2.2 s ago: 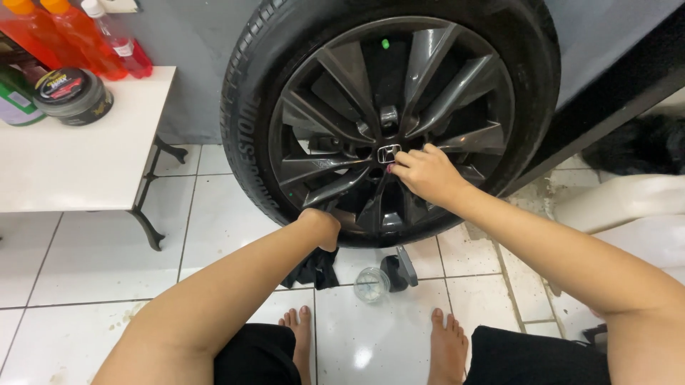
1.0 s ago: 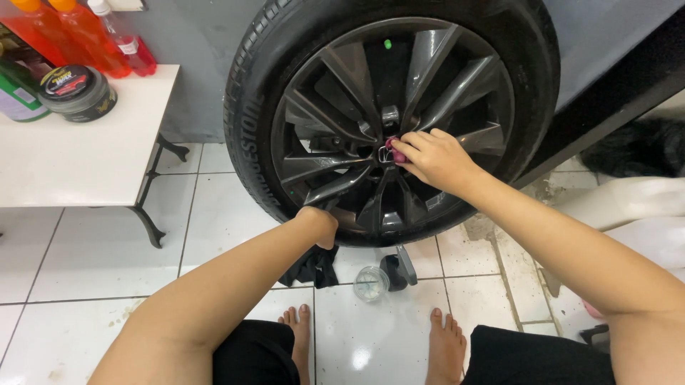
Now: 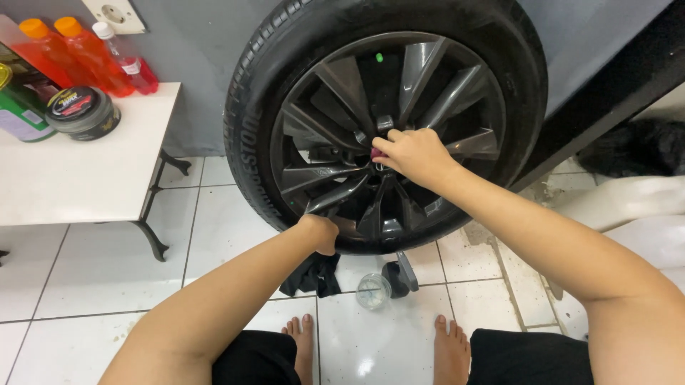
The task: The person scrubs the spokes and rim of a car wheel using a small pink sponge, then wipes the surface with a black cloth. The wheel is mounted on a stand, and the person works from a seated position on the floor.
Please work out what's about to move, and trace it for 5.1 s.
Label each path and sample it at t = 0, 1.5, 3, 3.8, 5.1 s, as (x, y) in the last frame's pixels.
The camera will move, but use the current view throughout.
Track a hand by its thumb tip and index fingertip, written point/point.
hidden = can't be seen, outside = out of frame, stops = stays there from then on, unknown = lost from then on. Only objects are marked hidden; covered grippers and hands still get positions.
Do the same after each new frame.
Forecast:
small pink sponge: (377, 153) (407, 158) (399, 167) (385, 166) (380, 196)
left hand: (327, 245)/(326, 239) (340, 183)/(342, 179) (344, 195)/(345, 185) (350, 197)/(351, 186) (383, 205)/(371, 201)
right hand: (377, 158)/(380, 148) (403, 164)/(407, 152) (398, 168)/(405, 165) (384, 168)/(390, 160) (385, 213)/(374, 196)

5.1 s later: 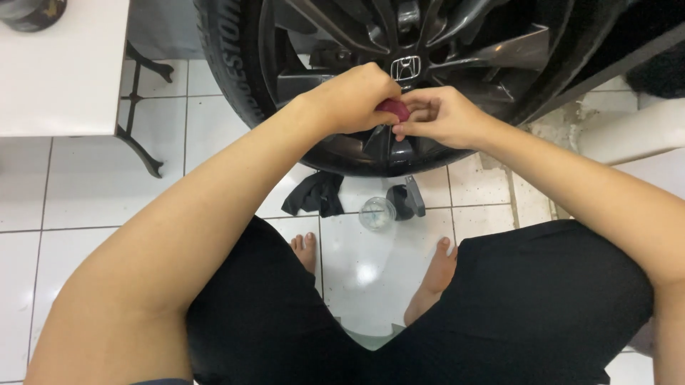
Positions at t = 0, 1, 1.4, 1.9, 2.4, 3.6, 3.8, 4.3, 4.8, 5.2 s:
small pink sponge: (394, 110) (382, 150) (378, 175) (378, 221) hidden (378, 211) stops
black cloth: (316, 194) (316, 194) (316, 194) (316, 194) (316, 194) (316, 194) (316, 194) (322, 212) (293, 195) (329, 107)
left hand: (395, 121)/(382, 115) (375, 156)/(393, 130) (361, 192)/(350, 158) (354, 183)/(356, 144) (359, 181)/(346, 156) (363, 203)/(356, 180) (350, 196)/(345, 182) (351, 198)/(355, 171) (336, 174)/(340, 170) (380, 100)/(376, 111)
right hand: (397, 131)/(385, 110) (384, 162)/(382, 145) (387, 179)/(382, 171) (384, 212)/(388, 214) (393, 213)/(390, 217) (367, 245)/(361, 246) (354, 216)/(349, 219) (336, 233)/(333, 230) (353, 177)/(344, 177) (416, 130)/(384, 117)

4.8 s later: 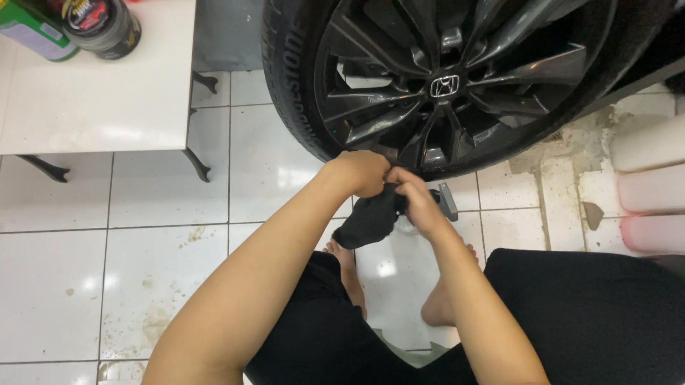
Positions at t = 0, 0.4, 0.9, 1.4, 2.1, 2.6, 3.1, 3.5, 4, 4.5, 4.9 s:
black cloth: (370, 217) (435, 170) (605, 9) outside outside outside (431, 81) (430, 55) outside (415, 44) (368, 84)
left hand: (376, 182)/(379, 178) (427, 122)/(421, 131) outside outside (251, 81)/(255, 88) (246, 80)/(247, 87) (263, 75)/(260, 87) (271, 68)/(264, 84) (271, 65)/(267, 83) (274, 62)/(276, 80) (269, 58)/(288, 76)
right hand: (394, 187)/(384, 186) (458, 148)/(427, 135) outside (521, 26)/(495, 8) (508, 24)/outside (521, 3)/outside (424, 63)/(436, 36) (417, 30)/(445, 15) (403, 35)/(404, 14) (412, 59)/(415, 54) (387, 87)/(381, 83)

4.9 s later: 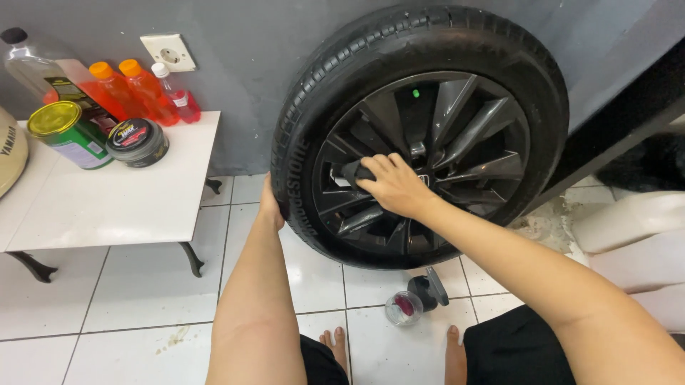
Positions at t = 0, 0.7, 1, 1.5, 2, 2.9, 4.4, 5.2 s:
black cloth: (356, 173) (364, 173) (340, 147) (342, 154) (364, 166) (402, 181) (386, 201) (400, 191)
left hand: (274, 162)/(288, 177) (272, 164)/(287, 180) (270, 162)/(286, 178) (272, 164)/(287, 180) (276, 169)/(277, 183) (272, 168)/(263, 178) stops
right hand: (371, 183)/(366, 180) (375, 183)/(377, 181) (354, 162)/(351, 152) (365, 168)/(359, 149) (400, 179)/(392, 172) (413, 193)/(413, 168) (404, 209)/(397, 187) (407, 190)/(409, 176)

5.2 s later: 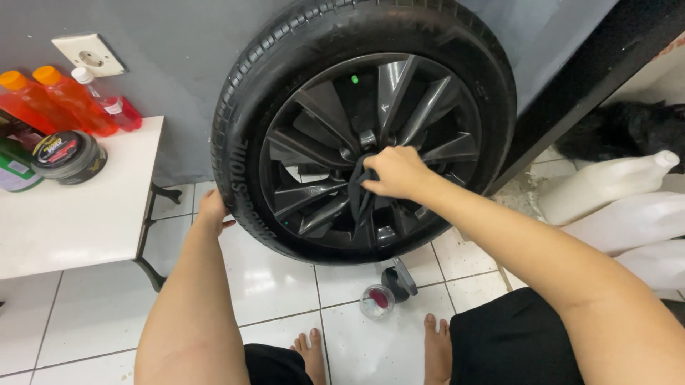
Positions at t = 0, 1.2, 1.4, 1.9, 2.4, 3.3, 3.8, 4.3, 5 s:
black cloth: (361, 187) (409, 147) (419, 119) (431, 121) (390, 163) (389, 159) (365, 157) (424, 154) (423, 162)
left hand: (225, 178)/(222, 191) (229, 179)/(224, 192) (228, 179)/(223, 191) (202, 185)/(196, 194) (208, 183)/(205, 189) (223, 179)/(218, 186) (226, 179)/(221, 186) (227, 179)/(219, 187) (210, 175)/(207, 187)
right hand: (367, 185)/(369, 171) (414, 139)/(411, 129) (428, 126)/(425, 116) (426, 113)/(436, 122) (386, 175)/(398, 173) (390, 155)/(398, 153) (367, 168)/(380, 157) (433, 154)/(445, 152) (432, 166)/(435, 157)

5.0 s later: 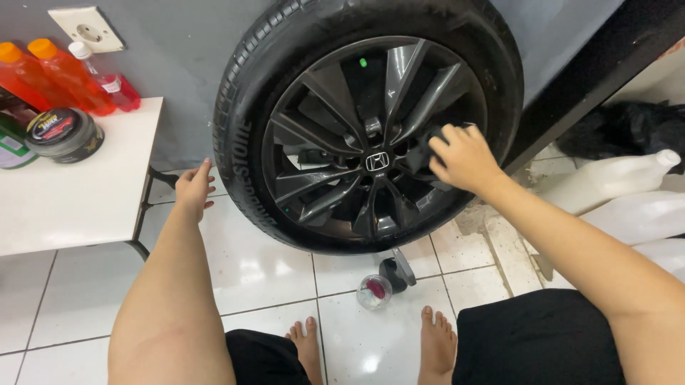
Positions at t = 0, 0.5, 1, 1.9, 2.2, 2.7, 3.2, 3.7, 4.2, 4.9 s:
black cloth: (425, 153) (417, 156) (437, 155) (413, 168) (441, 168) (403, 186) (376, 221) (371, 231) (370, 232) (381, 237)
left hand: (208, 159)/(204, 172) (218, 163)/(212, 173) (221, 173)/(214, 178) (231, 169)/(228, 182) (230, 167)/(225, 181) (229, 170)/(223, 183) stops
right hand: (433, 157)/(437, 148) (416, 161)/(422, 150) (443, 157)/(453, 142) (414, 202)/(418, 175) (434, 198)/(445, 187) (414, 192)/(408, 184) (396, 216)/(389, 208) (389, 233)/(388, 227) (391, 235)/(390, 226) (395, 233)/(393, 225)

